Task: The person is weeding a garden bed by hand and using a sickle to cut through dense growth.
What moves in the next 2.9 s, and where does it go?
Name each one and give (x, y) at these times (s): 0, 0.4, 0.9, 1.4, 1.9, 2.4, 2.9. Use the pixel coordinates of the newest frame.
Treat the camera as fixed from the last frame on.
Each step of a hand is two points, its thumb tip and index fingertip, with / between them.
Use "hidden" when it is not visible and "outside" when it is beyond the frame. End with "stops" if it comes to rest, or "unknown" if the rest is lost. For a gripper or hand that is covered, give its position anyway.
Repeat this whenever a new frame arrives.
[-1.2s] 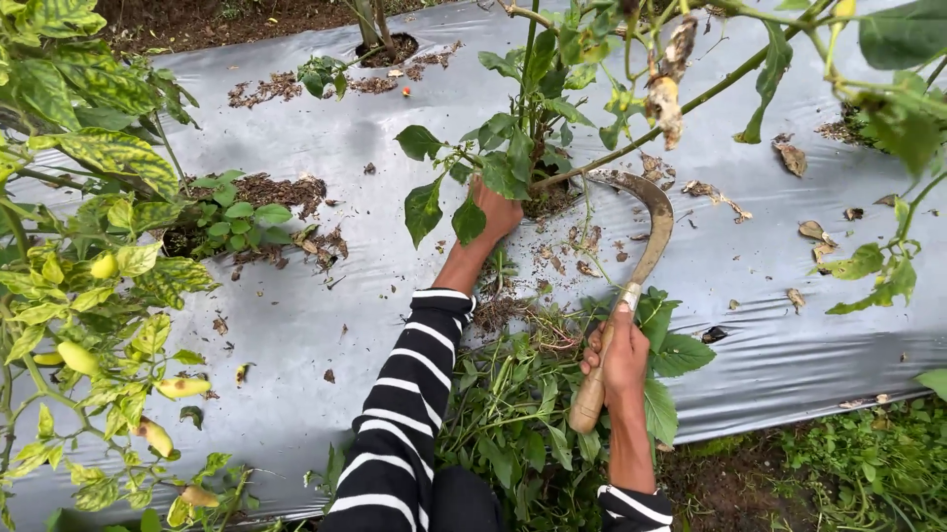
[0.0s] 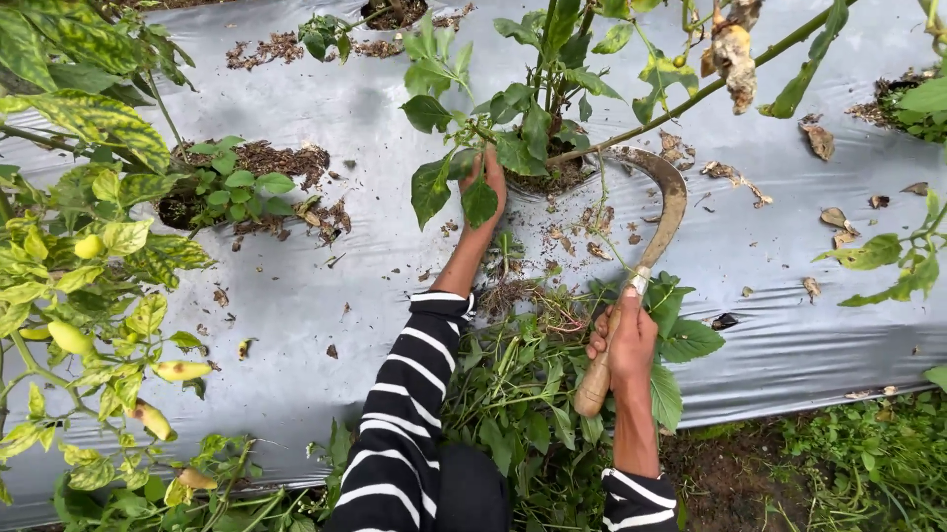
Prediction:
sickle with wooden handle: (639, 278) (641, 278) (649, 280) (628, 246) stops
bunch of leafy green weeds: (528, 378) (528, 378) (535, 389) (564, 406) (545, 466) (510, 487) (461, 493)
left hand: (486, 169)/(495, 165) (541, 183)/(523, 163) (506, 356)/(521, 343) (558, 393)/(541, 314) (508, 444)/(530, 414) (483, 483)/(491, 478) (461, 412)/(467, 382)
right hand: (632, 296)/(609, 319) (632, 294)/(609, 315) (650, 289)/(620, 312) (612, 281)/(615, 286) (577, 408)/(574, 399) (522, 423)/(549, 424) (499, 399)/(505, 391)

